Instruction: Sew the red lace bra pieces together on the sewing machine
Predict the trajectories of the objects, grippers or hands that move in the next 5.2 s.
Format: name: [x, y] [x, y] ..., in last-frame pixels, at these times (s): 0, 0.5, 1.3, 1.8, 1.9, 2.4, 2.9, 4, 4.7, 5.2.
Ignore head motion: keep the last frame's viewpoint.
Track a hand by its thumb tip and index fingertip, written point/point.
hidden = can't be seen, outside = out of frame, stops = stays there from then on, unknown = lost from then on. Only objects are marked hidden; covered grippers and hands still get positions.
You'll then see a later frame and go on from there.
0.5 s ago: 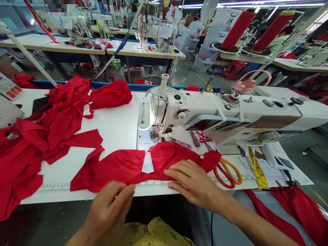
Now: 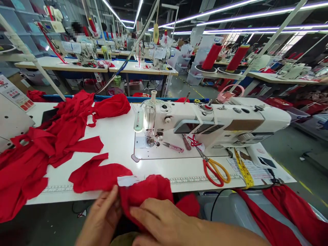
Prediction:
red lace bra: [134, 191] [148, 233] [151, 169] [151, 167] [151, 167] [152, 167] [152, 163] [152, 161] stops
right hand: [137, 240]/[133, 212] [169, 225]/[170, 224] [157, 174]/[152, 169] [157, 172]/[153, 172] [157, 173]/[151, 172] [156, 169]/[151, 160] [155, 172]/[153, 154] [156, 171]/[152, 158] [159, 169]/[150, 165] [158, 169]/[150, 164]

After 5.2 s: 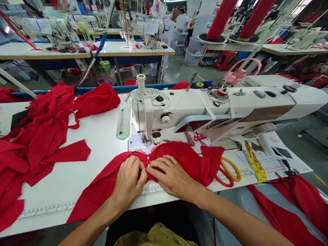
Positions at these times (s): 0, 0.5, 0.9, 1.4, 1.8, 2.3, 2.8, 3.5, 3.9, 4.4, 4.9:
red lace bra: [148, 165] [148, 165] [149, 167] [148, 169] [149, 167] [148, 169] [146, 172] [100, 169] [66, 166] stops
smartphone: [206, 123] [206, 123] [206, 123] [206, 123] [206, 123] [206, 123] [206, 123] [206, 123] [199, 122] [229, 168] [166, 181]
left hand: [142, 167]/[142, 172] [138, 173]/[146, 170] [135, 176]/[146, 169] [142, 175]/[146, 166] [142, 175]/[143, 155] [143, 176]/[142, 156] [136, 188]/[134, 168] unknown
right hand: [157, 176]/[147, 170] [157, 175]/[146, 168] [160, 167]/[150, 164] [151, 174]/[148, 156] [154, 177]/[151, 153] [154, 177]/[151, 154] [162, 185]/[154, 172] [225, 139]/[255, 117] [212, 124]/[222, 106] [215, 176]/[240, 168] [162, 209]/[185, 186]

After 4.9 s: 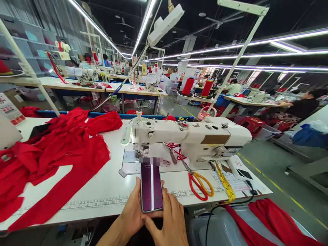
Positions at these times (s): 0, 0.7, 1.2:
right hand: [146, 215]/[165, 188] [150, 217]/[166, 191] [167, 222]/[161, 201]

